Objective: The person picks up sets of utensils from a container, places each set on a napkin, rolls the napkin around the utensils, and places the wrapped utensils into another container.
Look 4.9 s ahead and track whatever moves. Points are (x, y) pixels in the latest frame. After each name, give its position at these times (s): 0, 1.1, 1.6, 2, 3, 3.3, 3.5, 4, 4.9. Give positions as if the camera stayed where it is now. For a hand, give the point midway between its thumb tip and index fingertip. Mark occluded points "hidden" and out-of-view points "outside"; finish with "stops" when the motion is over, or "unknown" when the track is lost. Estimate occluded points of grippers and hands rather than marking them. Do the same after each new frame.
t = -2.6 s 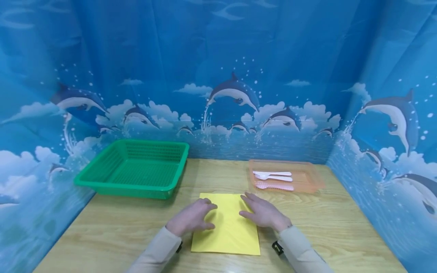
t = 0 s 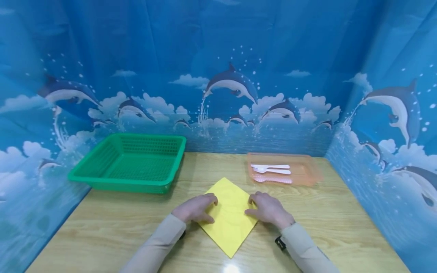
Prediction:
white plastic spoon: (273, 179) (273, 179) (273, 179) (273, 179) (264, 176) (264, 173) (264, 167) (272, 160) (271, 151)
left hand: (215, 215) (239, 189) (249, 179) (253, 177) (254, 176) (253, 177) (253, 176) (254, 177) (243, 183)
right hand: (248, 211) (264, 172) (265, 172) (265, 171) (260, 174) (260, 173) (261, 169) (267, 155) (269, 139)

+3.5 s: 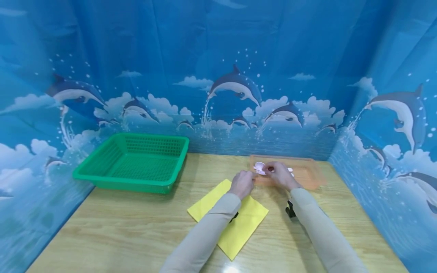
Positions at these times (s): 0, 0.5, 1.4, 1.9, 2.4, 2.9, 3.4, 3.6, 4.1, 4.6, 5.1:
white plastic spoon: (267, 170) (275, 163) (274, 154) (261, 155) (247, 167) (241, 178) (229, 191) stops
left hand: (255, 179) (256, 179) (245, 186) (230, 194) (221, 203) (218, 209) stops
right hand: (263, 172) (269, 157) (272, 142) (261, 142) (246, 153) (236, 164) (226, 178) (226, 179) (227, 180) (226, 189) (227, 187)

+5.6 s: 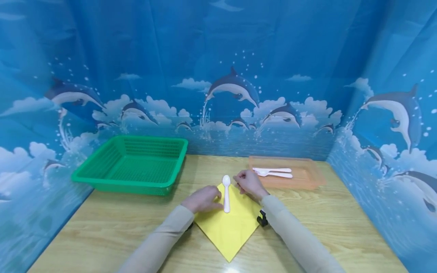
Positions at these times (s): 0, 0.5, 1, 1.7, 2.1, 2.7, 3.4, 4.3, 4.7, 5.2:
white plastic fork: (274, 174) (274, 174) (274, 174) (274, 174) (261, 174) (270, 176) (269, 163) (261, 158) (252, 168) (240, 179)
left hand: (219, 207) (229, 196) (239, 192) (253, 185) (255, 186) (257, 186) (257, 186) (246, 194) (237, 196) (227, 200)
right hand: (234, 180) (243, 169) (263, 171) (265, 174) (267, 176) (266, 176) (267, 163) (261, 147) (249, 158) (236, 170)

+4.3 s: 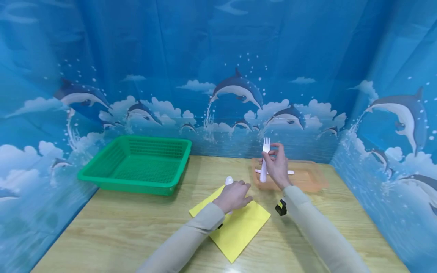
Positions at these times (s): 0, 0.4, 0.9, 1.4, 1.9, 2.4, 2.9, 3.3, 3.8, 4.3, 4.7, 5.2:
white plastic fork: (265, 159) (257, 169) (245, 179) (239, 190) (237, 194) (236, 195) (234, 196) (235, 195) (237, 199) stops
left hand: (249, 195) (240, 198) (230, 201) (222, 210) (220, 212) (219, 214) (218, 214) (218, 214) (219, 214) (234, 196) (241, 187) (252, 185)
right hand: (264, 149) (253, 160) (239, 172) (234, 183) (234, 187) (234, 189) (234, 190) (234, 189) (237, 187) (243, 173) (256, 167) (268, 171)

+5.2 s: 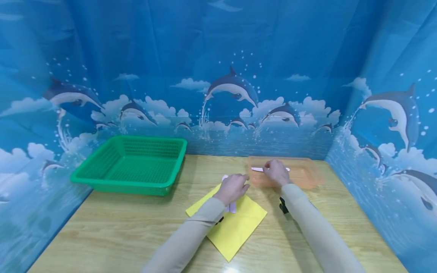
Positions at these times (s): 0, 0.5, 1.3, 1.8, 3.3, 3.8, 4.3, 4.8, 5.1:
white plastic knife: (264, 169) (268, 170) (271, 172) (263, 172) (259, 155) (250, 163) (243, 170) (230, 181) (223, 187)
left hand: (248, 184) (250, 182) (252, 185) (253, 185) (246, 186) (230, 192) (220, 201) (210, 211) (208, 213)
right hand: (264, 169) (262, 172) (258, 175) (260, 177) (259, 148) (248, 154) (239, 161) (226, 172) (220, 178)

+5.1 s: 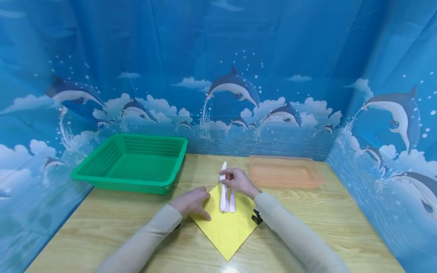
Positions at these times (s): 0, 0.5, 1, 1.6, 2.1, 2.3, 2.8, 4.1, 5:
left hand: (208, 212) (208, 212) (208, 212) (208, 211) (208, 211) (208, 211) (208, 212) (212, 201) (209, 221)
right hand: (220, 178) (216, 182) (215, 188) (213, 195) (214, 196) (214, 197) (215, 195) (236, 189) (242, 213)

